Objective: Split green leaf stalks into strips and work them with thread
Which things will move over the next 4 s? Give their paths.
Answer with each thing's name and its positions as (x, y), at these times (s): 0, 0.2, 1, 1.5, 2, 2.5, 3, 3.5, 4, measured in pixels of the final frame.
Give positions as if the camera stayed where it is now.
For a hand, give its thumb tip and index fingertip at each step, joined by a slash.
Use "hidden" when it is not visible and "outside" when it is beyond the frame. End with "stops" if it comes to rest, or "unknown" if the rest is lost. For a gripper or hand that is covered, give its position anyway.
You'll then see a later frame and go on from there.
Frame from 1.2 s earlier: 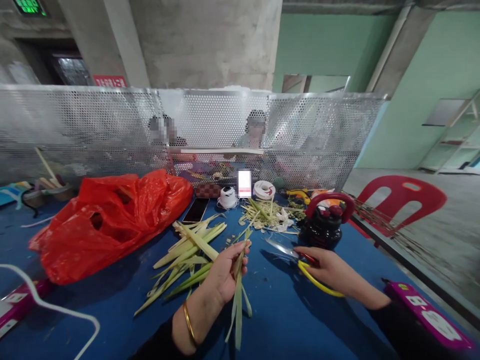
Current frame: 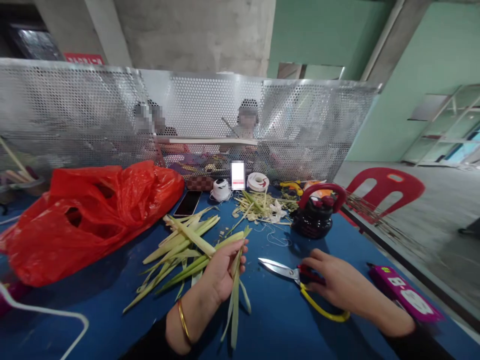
green leaf stalk split into strips: (236, 275) (236, 274) (239, 277) (253, 258) (251, 213) (256, 212) (251, 217) (265, 220) (269, 225)
loose piece of white thread: (277, 239) (280, 239) (344, 238) (340, 238) (334, 239) stops
left hand: (244, 243)/(246, 241) (244, 243)/(246, 241) (247, 245)/(250, 244) (259, 232)/(255, 228) (254, 203)/(252, 204) (245, 208)/(256, 195) (256, 207)/(260, 207) (267, 216)/(274, 224) (276, 223)/(282, 235)
right hand: (309, 278)/(300, 267) (294, 249)/(287, 246) (361, 229)/(358, 229) (303, 222)/(300, 223) (254, 219)/(255, 225) (256, 218)/(259, 231) (260, 216)/(252, 213) (268, 211)/(271, 223) (267, 205)/(266, 216)

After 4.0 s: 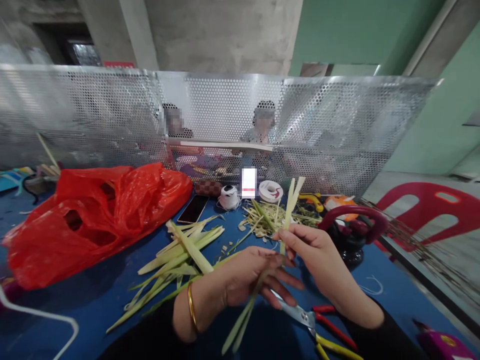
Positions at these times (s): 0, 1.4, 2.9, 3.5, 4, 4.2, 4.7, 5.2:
green leaf stalk split into strips: (279, 256) (276, 252) (254, 240) (249, 243) (257, 239) (260, 244) (261, 241) (261, 268)
left hand: (290, 255)/(296, 270) (287, 257)/(292, 266) (256, 227)/(264, 230) (260, 228)/(263, 228) (249, 216)/(268, 228) (250, 217)/(271, 232) (256, 222)/(276, 241) (251, 220)/(280, 245)
right hand: (278, 231)/(277, 243) (276, 230)/(279, 235) (272, 259)/(260, 256) (264, 259)/(262, 265) (277, 241)/(272, 242) (271, 244)/(264, 245) (278, 237)/(274, 240) (263, 265)/(262, 267)

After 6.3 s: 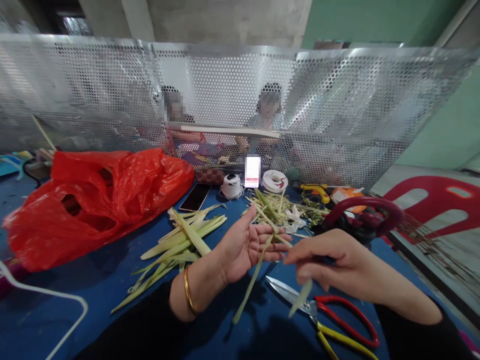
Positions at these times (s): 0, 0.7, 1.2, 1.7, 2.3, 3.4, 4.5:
green leaf stalk split into strips: (273, 238) (272, 237) (281, 242) (272, 243) (276, 236) (266, 258) (275, 241)
left hand: (254, 207)/(286, 233) (255, 209)/(287, 232) (259, 210)/(298, 245) (270, 224)/(282, 236) (270, 231)/(285, 233) (264, 211)/(282, 242) (278, 243)/(287, 245)
right hand: (295, 269)/(284, 268) (282, 247)/(269, 236) (294, 224)/(281, 198) (283, 238)/(272, 237) (288, 241)/(289, 242) (267, 262)/(266, 260) (282, 235)/(278, 244)

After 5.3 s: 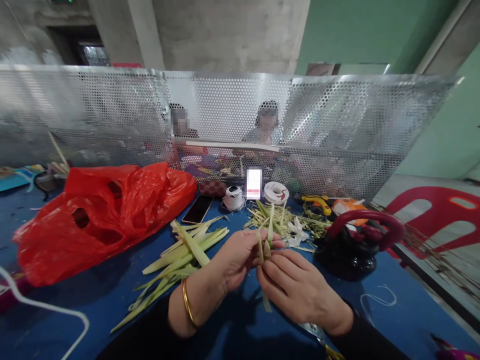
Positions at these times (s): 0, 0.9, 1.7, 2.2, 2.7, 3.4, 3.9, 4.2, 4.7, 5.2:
green leaf stalk split into strips: (265, 250) (263, 238) (266, 239) (270, 245) (271, 244) (270, 239) (270, 240) (266, 238) (263, 233) (268, 239)
left hand: (271, 233)/(279, 241) (269, 228)/(276, 233) (270, 237)/(278, 237) (277, 232)/(284, 242) (274, 231)/(282, 238) (268, 235)/(276, 238) (271, 233)/(277, 240) (265, 230)/(275, 234) (260, 230)/(270, 229) (267, 231)/(274, 239)
right hand: (265, 280)/(255, 276) (279, 268)/(267, 266) (270, 259)/(261, 252) (277, 257)/(268, 257) (278, 254)/(273, 258) (287, 237)/(286, 244) (283, 232)/(283, 241) (273, 239)/(276, 249) (284, 268)/(294, 279) (280, 251)/(273, 249)

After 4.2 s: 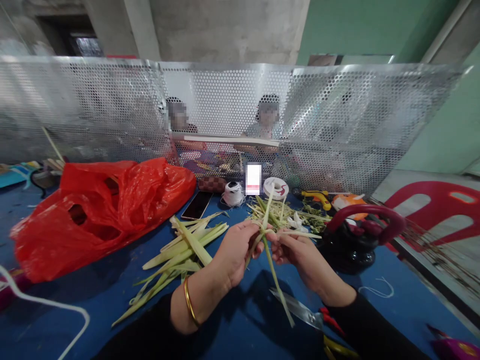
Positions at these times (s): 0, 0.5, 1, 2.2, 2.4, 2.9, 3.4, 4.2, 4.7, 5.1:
green leaf stalk split into strips: (265, 233) (262, 228) (267, 234) (277, 245) (278, 248) (275, 243) (275, 240) stops
left hand: (264, 226)/(274, 229) (259, 225)/(269, 224) (266, 226)/(273, 235) (278, 248)/(287, 254) (277, 250)/(286, 256) (276, 243)/(283, 243) (277, 243)/(285, 245) (275, 240)/(277, 248) (278, 240)/(282, 247) (278, 236)/(282, 244)
right hand: (272, 234)/(275, 244) (283, 262)/(292, 273) (279, 246)/(272, 244) (299, 219)/(292, 210) (310, 214)/(302, 210) (300, 228)/(288, 216) (291, 234)/(281, 233) (286, 233)/(279, 233) (286, 232)/(281, 235) (289, 232)/(284, 234)

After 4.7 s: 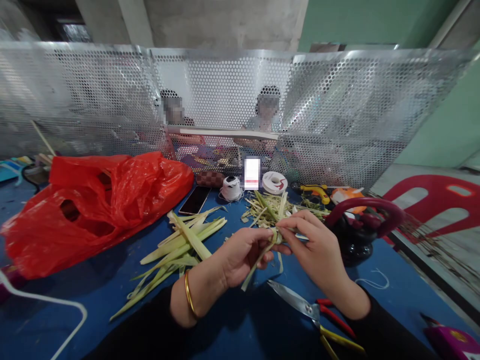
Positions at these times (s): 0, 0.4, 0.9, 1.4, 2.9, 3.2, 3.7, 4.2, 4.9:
green leaf stalk split into strips: (276, 236) (276, 235) (276, 235) (278, 236) (269, 228) (268, 229) (266, 233) (269, 229) (263, 229)
left hand: (276, 234)/(280, 241) (275, 230)/(280, 238) (276, 230)/(283, 239) (277, 234)/(282, 241) (267, 232)/(266, 233) (268, 234)/(266, 235) (267, 236)/(277, 233) (281, 233)/(281, 235) (266, 221)/(275, 224)
right hand: (284, 226)/(278, 229) (287, 226)/(281, 228) (283, 227)/(280, 233) (283, 223)/(279, 233) (270, 248)/(260, 240) (269, 246)/(261, 247) (254, 279)/(251, 291) (253, 281)/(252, 290) (293, 222)/(290, 222)

